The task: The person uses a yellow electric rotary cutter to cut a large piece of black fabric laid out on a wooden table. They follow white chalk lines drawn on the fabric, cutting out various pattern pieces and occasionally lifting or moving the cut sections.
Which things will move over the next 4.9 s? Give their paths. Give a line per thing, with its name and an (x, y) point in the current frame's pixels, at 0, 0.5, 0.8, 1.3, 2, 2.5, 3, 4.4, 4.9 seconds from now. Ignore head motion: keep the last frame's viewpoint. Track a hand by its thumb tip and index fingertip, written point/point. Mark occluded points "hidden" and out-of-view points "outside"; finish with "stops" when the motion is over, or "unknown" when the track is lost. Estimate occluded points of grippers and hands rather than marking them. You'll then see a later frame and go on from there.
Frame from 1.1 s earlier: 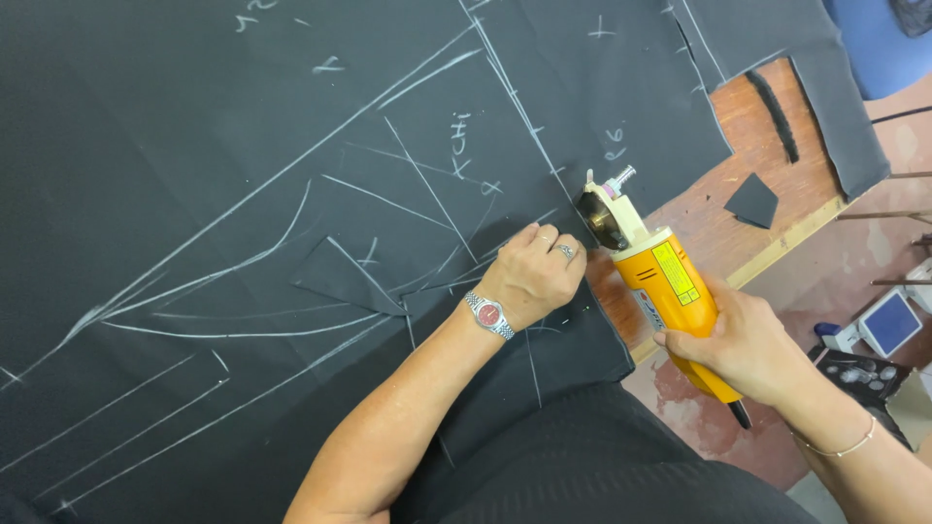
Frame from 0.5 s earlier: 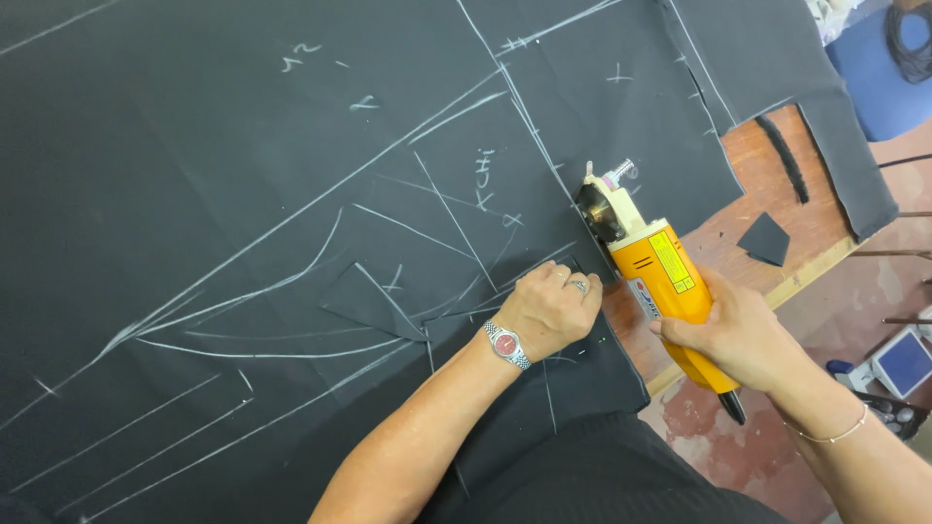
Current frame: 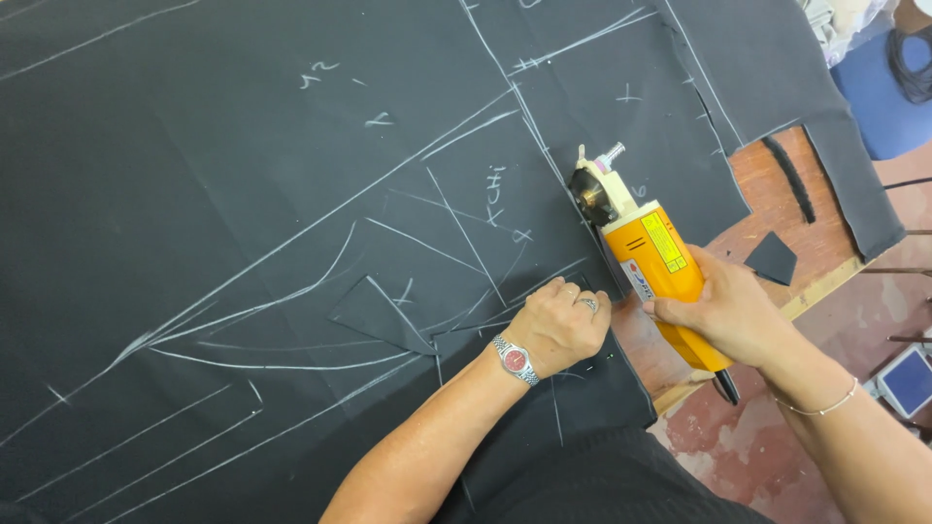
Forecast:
yellow electric rotary cutter: (655, 262) (636, 225) (623, 203) (604, 163) (574, 115) (558, 82) (537, 37) outside outside
left hand: (597, 296)/(603, 296) (585, 294)/(593, 308) (584, 296)/(599, 299) (581, 295)/(598, 303) (589, 299)/(599, 303) (588, 301)/(595, 310) (593, 303)/(594, 322) unknown
right hand: (645, 299)/(660, 265) (629, 269)/(644, 235) (616, 249)/(632, 220) (596, 208)/(613, 187) (568, 159)/(584, 139) (549, 126)/(568, 109) (530, 83)/(552, 69) outside (721, 30)/(684, 9)

